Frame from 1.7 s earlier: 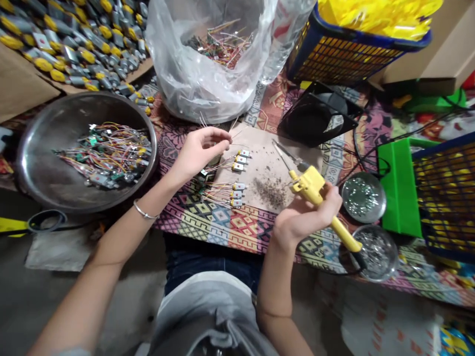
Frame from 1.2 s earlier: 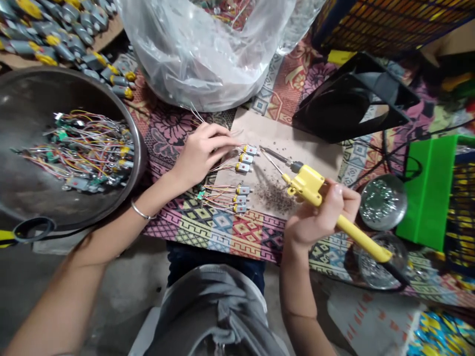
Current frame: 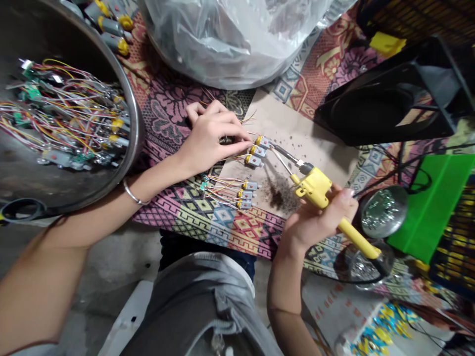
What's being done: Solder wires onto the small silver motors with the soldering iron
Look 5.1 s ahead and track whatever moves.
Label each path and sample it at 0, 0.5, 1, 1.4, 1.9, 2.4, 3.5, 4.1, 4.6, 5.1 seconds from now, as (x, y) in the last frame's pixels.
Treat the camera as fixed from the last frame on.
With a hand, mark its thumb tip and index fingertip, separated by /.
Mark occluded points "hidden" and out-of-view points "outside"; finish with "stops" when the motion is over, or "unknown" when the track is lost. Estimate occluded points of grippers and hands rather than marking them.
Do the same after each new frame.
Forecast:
yellow soldering iron: (324, 196) (321, 197) (313, 199) (311, 199) (316, 200) (314, 197) (316, 200) (324, 201) (330, 207) (320, 207)
small bunch of thin wires: (236, 131) (235, 131) (235, 132) (233, 131) (234, 131) (234, 132) (235, 132) (241, 116) (247, 114) (240, 138)
left hand: (251, 144)/(248, 143) (250, 143)/(247, 143) (250, 143)/(246, 144) (248, 143)/(246, 145) (248, 140)/(245, 145) (249, 139)/(246, 142) (249, 141)/(248, 145) (244, 120)/(251, 115) (251, 116)/(254, 117) (256, 137)/(256, 137)
right hand: (354, 192)/(333, 201) (352, 197)/(329, 204) (339, 199)/(324, 203) (334, 197)/(322, 204) (340, 204)/(325, 204) (338, 193)/(321, 206) (341, 198)/(326, 194) (354, 204)/(335, 199) (365, 210)/(340, 200) unknown

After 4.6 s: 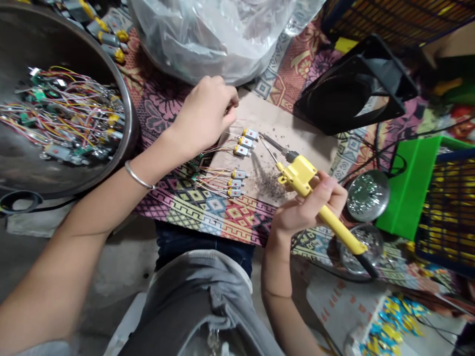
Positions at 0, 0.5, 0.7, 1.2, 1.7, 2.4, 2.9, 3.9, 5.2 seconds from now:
yellow soldering iron: (309, 185) (301, 186) (299, 187) (301, 183) (302, 186) (296, 187) (293, 187) (297, 189) (288, 190)
small bunch of thin wires: (232, 111) (226, 129) (224, 132) (222, 132) (222, 136) (223, 138) stops
left hand: (236, 112)/(239, 113) (238, 127)/(241, 129) (238, 132)/(239, 133) (234, 134)/(237, 138) (233, 138)/(233, 143) stops

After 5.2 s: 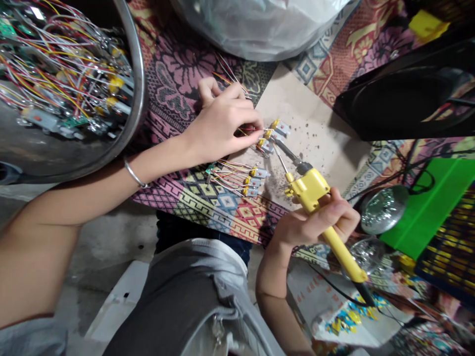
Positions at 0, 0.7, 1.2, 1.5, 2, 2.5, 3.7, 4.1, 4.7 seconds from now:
yellow soldering iron: (316, 200) (312, 202) (319, 204) (322, 206) (328, 207) (334, 213) (345, 192) (342, 189) (337, 184)
small bunch of thin wires: (247, 129) (247, 129) (247, 129) (247, 129) (246, 77) (251, 80) (260, 92) (258, 96) (259, 102)
left hand: (263, 130)/(257, 138) (263, 129)/(257, 135) (262, 129)/(257, 136) (262, 130)/(257, 137) (268, 71)/(264, 67) (264, 81)/(285, 66) (266, 98)/(275, 100) (276, 103)/(277, 101) (283, 110)/(274, 113)
right hand: (342, 205)/(324, 199) (333, 212)/(321, 207) (341, 214)/(325, 209) (345, 217)/(327, 208) (355, 219)/(336, 211) (364, 224)/(343, 213) (379, 198)/(349, 194) unknown

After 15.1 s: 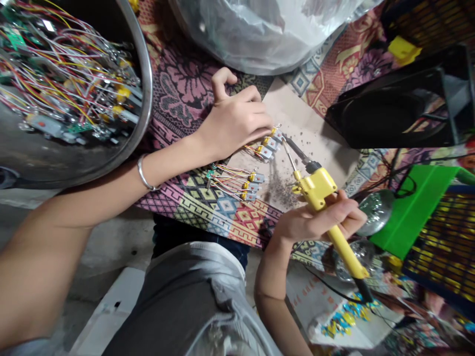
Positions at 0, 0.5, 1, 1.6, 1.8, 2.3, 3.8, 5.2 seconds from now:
yellow soldering iron: (324, 199) (333, 206) (347, 247) (332, 254) (330, 260) (337, 302) (302, 326) (300, 322)
small bunch of thin wires: (265, 127) (273, 117) (314, 182) (326, 337) (320, 346) (295, 350) (291, 321) (286, 300)
left hand: (274, 129)/(270, 138) (277, 121)/(276, 124) (355, 205)/(269, 202) (339, 344)/(339, 340) (330, 347)/(331, 354) outside/(300, 344) outside/(290, 341) (293, 307)/(287, 321)
right hand: (352, 208)/(330, 204) (368, 217)/(343, 213) (383, 265)/(353, 251) (358, 271)/(336, 256) (358, 279)/(334, 260) (360, 322)/(351, 304) (282, 298)/(287, 329) (280, 290)/(289, 314)

